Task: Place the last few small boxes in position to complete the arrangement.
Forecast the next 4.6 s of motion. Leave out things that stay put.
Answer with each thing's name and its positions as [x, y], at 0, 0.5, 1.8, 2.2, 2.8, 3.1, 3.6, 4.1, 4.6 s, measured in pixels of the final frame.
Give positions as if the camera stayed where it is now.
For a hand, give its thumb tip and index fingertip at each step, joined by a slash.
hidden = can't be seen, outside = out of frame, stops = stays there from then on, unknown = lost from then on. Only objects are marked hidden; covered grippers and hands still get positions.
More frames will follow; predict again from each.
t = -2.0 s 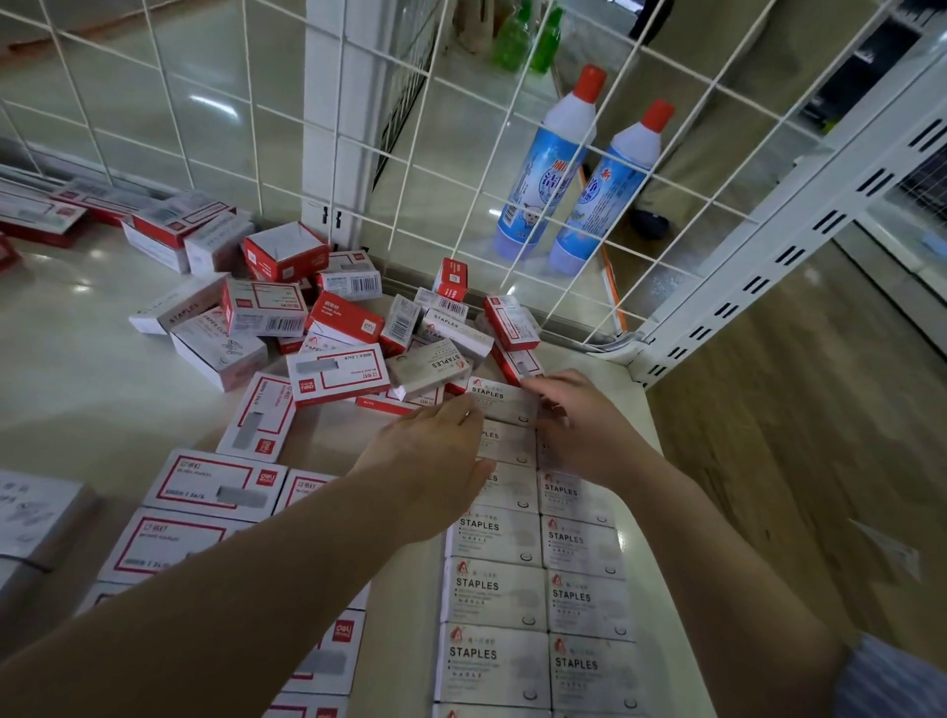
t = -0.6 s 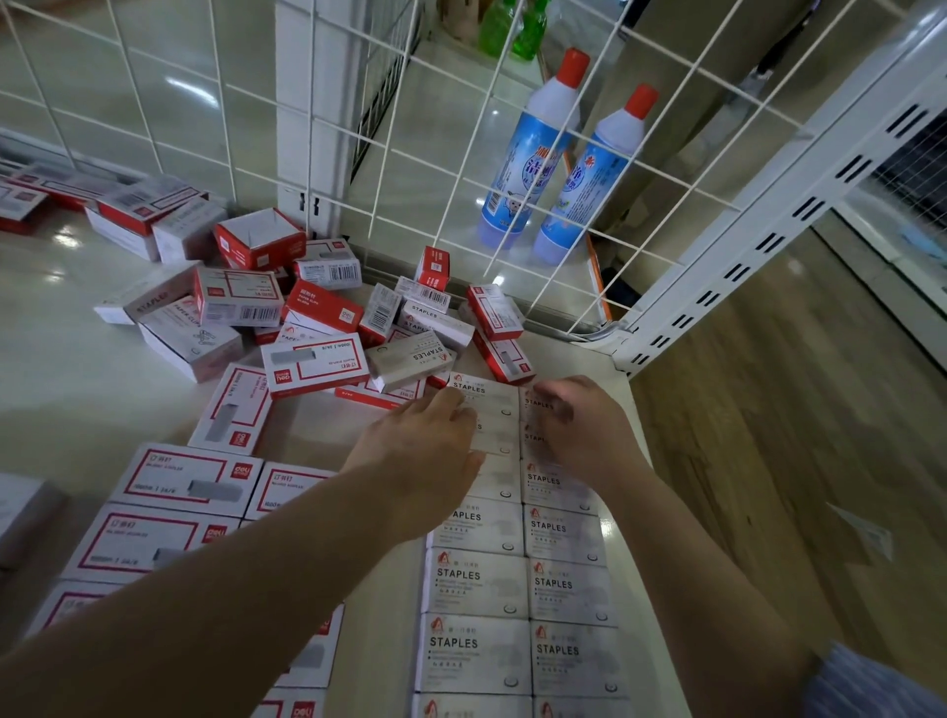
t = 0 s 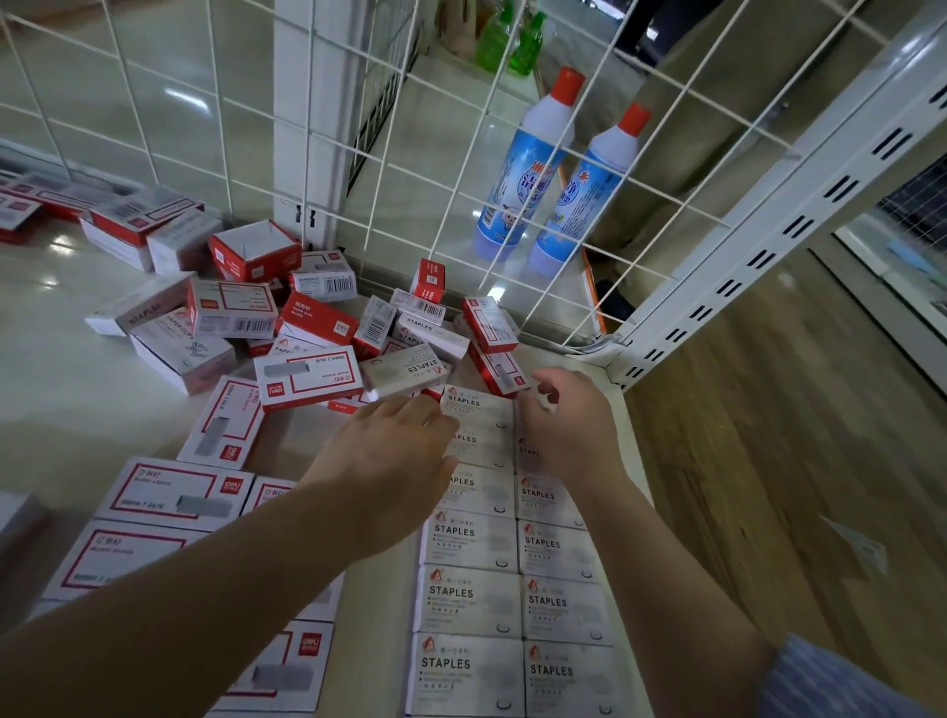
red and white staple box: [499, 370] [493, 367] [450, 401] [321, 423] [234, 446] [238, 424] [224, 448] [223, 461] [245, 427]
left hand: [471, 438]/[474, 398] [448, 409]/[454, 378] [383, 413]/[385, 378] [283, 385]/[297, 378] [208, 395]/[220, 402] [190, 372]/[210, 407] [202, 408]/[201, 393] [199, 420]/[209, 398] [215, 421]/[226, 388]
right hand: [519, 377]/[523, 371] [495, 340]/[520, 340] [467, 441]/[480, 388] [350, 467]/[368, 386] [310, 443]/[288, 434] [297, 434]/[292, 417] [293, 454]/[292, 427] [269, 449]/[274, 408] [276, 428]/[277, 412]

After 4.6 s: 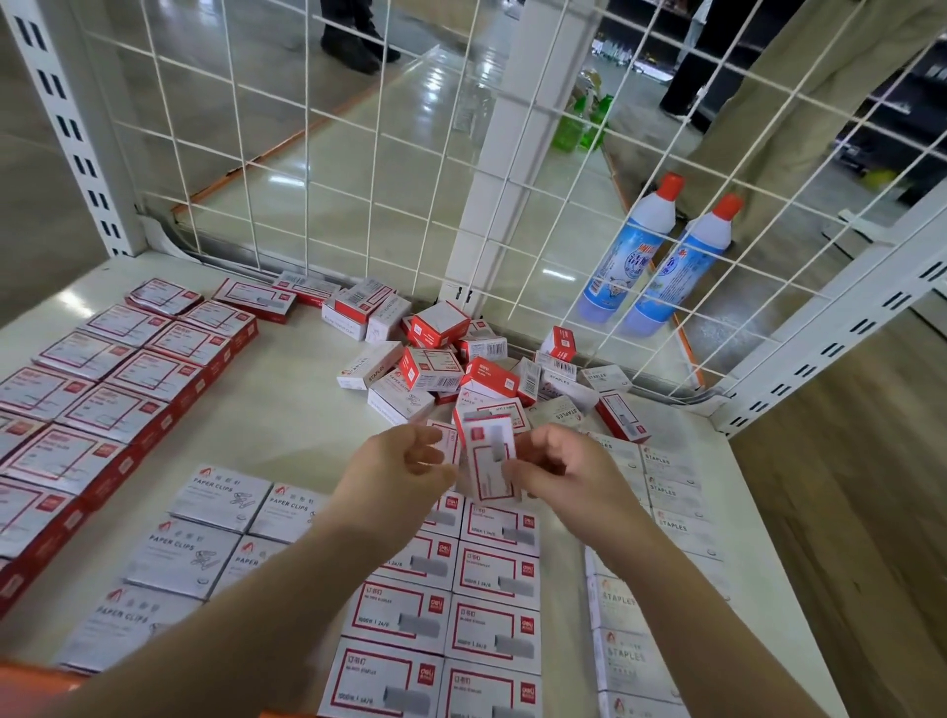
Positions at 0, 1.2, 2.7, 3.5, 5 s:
red and white staple box: [490, 457] [484, 463] [511, 480] [503, 483] [504, 484]
left hand: [457, 453]/[451, 430] [446, 458]/[444, 428] [485, 525]/[495, 485] [480, 537]/[494, 487] [487, 524]/[498, 466]
right hand: [495, 460]/[496, 448] [499, 489]/[490, 450] [529, 501]/[512, 474] [514, 494]/[505, 447] [516, 505]/[513, 454]

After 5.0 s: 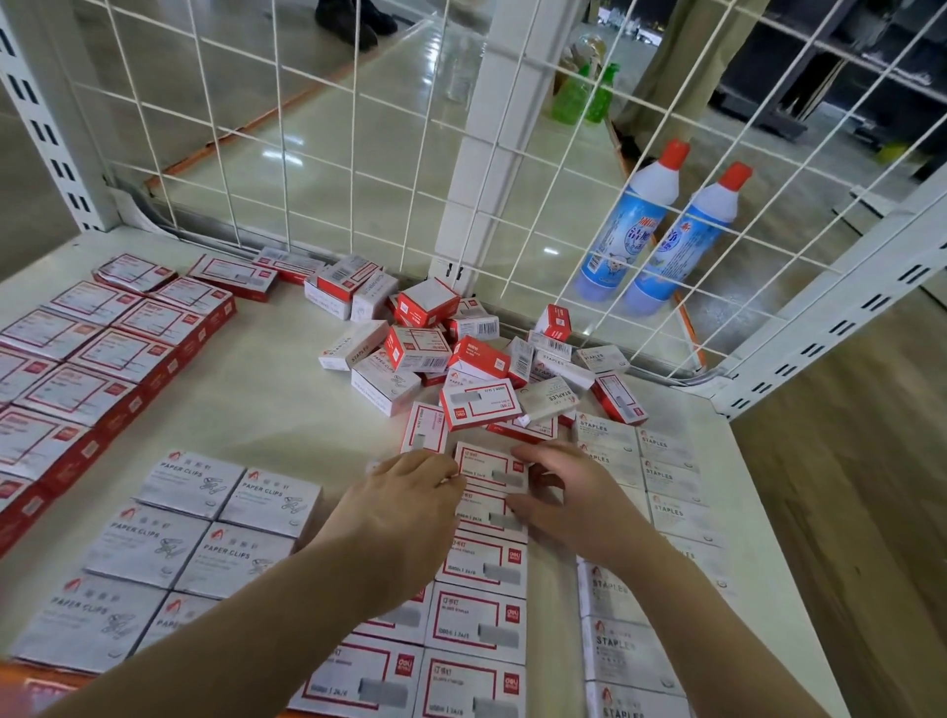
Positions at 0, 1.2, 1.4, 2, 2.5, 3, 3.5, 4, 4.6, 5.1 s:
red and white staple box: [491, 468] hidden hidden hidden [444, 464] stops
red and white staple box: [425, 431] [412, 434] [403, 428] [379, 427] [356, 427] [320, 434] [301, 433] [337, 411] [390, 482] [411, 454]
left hand: [473, 509]/[485, 450] [382, 469]/[396, 435] [368, 468]/[385, 437] [339, 430]/[360, 388] [314, 418]/[333, 385] [307, 409]/[324, 378] [266, 400]/[275, 360] [310, 391]/[313, 413] [370, 430]/[383, 443] [386, 454]/[384, 424]
right hand: [504, 490]/[503, 438] [395, 440]/[442, 441] [378, 438]/[428, 433] [426, 428]/[421, 404] [368, 435]/[363, 410] [372, 427]/[365, 419] [328, 441]/[340, 391] [354, 422]/[377, 362] [421, 444]/[401, 399] [437, 429]/[421, 400]

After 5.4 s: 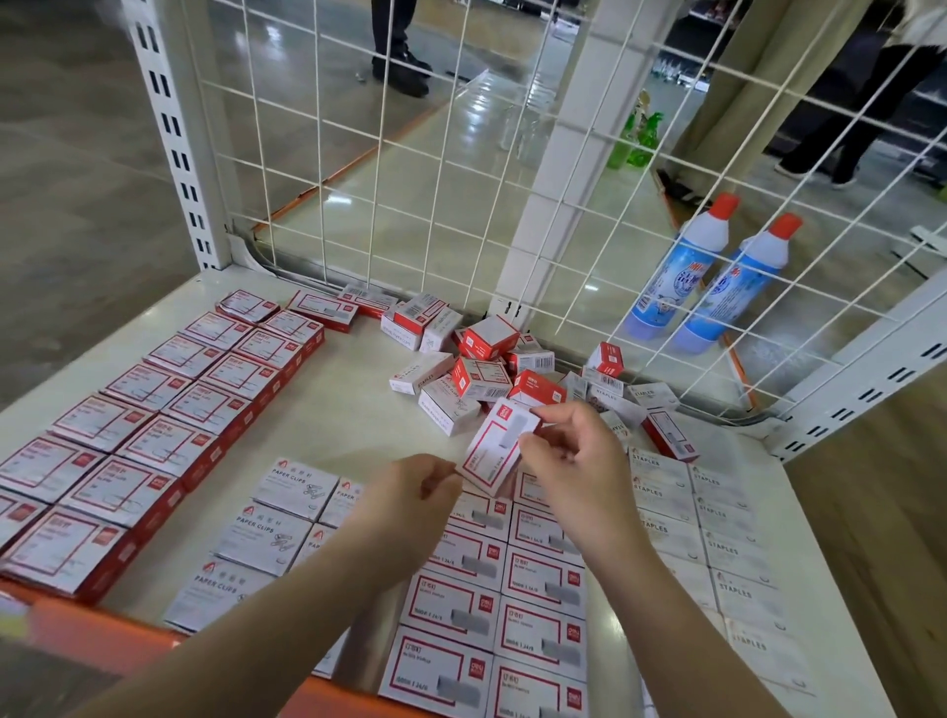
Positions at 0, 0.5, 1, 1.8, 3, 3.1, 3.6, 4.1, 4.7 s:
red and white staple box: [497, 446] [479, 448] [484, 452] [483, 470] [482, 468] [482, 469] [484, 469] [483, 471] [493, 477]
red and white staple box: [530, 428] [530, 428] [530, 428] [530, 428] [530, 428] [530, 428] [530, 428] [529, 439] [548, 448]
left hand: [459, 467]/[473, 479] [441, 445]/[446, 428] [437, 459]/[443, 429] [432, 452]/[441, 416] [460, 461]/[466, 443] [460, 460]/[465, 436] [461, 465]/[466, 437] [462, 468]/[466, 447] [482, 461]/[498, 432]
right hand: [513, 430]/[524, 412] [485, 474]/[505, 406] [487, 483]/[510, 448] [497, 494]/[509, 449] [531, 469]/[522, 429] [531, 470]/[522, 432] [511, 477]/[504, 445] [514, 480]/[502, 443] [569, 455]/[563, 426]

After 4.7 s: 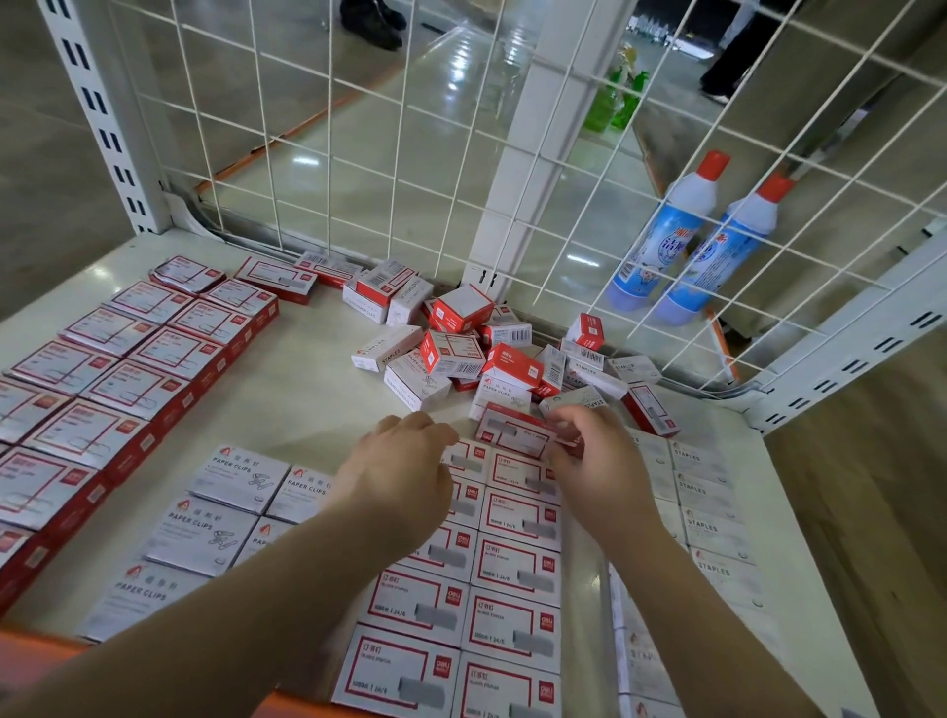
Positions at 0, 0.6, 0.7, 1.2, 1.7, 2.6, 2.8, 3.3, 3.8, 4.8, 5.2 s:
red and white staple box: [516, 431] [522, 421] [527, 419] [504, 452] [479, 430] [472, 454] [473, 455] [473, 451] [476, 437] [466, 412] [466, 415]
left hand: [450, 443]/[469, 410] [467, 458]/[481, 426] [461, 450]/[472, 412] [467, 428]/[479, 413] [437, 424]/[450, 428] [438, 431]/[447, 437] [439, 432]/[448, 440] [438, 444]/[440, 427] [429, 427]/[436, 405] [418, 417]/[431, 393] [427, 427]/[441, 408]
right hand: [545, 434]/[540, 403] [542, 414]/[540, 403] [547, 408]/[544, 400] [531, 414]/[519, 400] [479, 450]/[472, 450] [475, 456]/[489, 415] [474, 484]/[487, 418] [487, 471]/[487, 408] [489, 458]/[489, 397] [480, 419]/[488, 374] [484, 417]/[484, 376]

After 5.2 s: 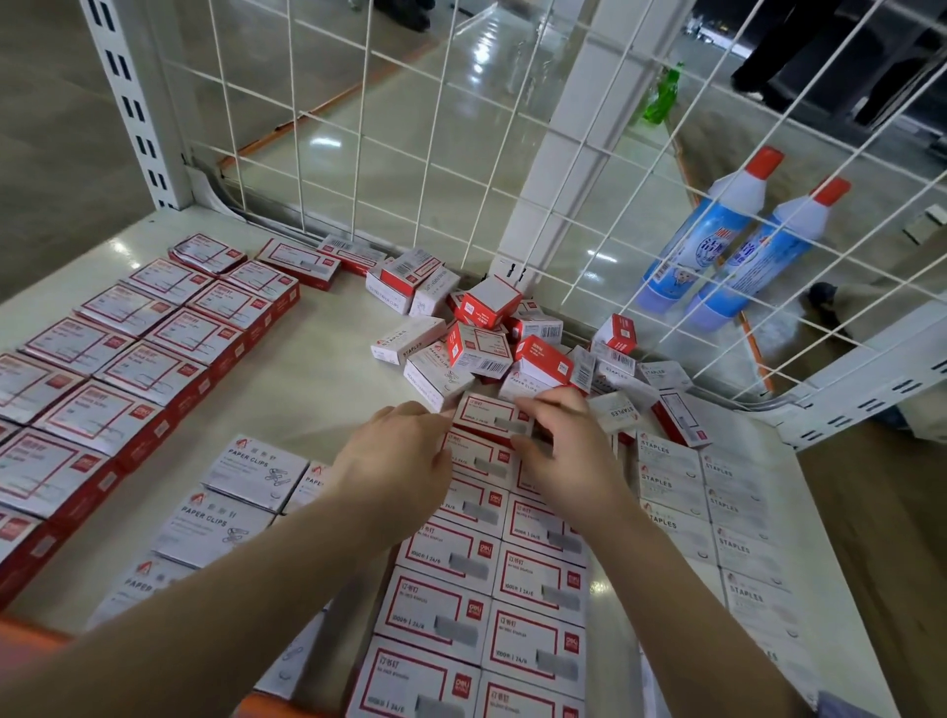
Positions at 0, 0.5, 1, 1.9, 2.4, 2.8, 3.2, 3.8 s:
left hand: [452, 428]/[466, 407] [456, 426]/[466, 411] [461, 432]/[470, 409] [501, 445]/[515, 416] [485, 448]/[502, 413] [478, 439]/[490, 409] [472, 439]/[486, 406] [473, 439]/[483, 404]
right hand: [510, 419]/[511, 376] [507, 425]/[498, 396] [502, 430]/[489, 406] [531, 401]/[539, 371] [537, 405]/[542, 375] [531, 405]/[542, 382] [527, 422]/[543, 370] [517, 427]/[540, 365]

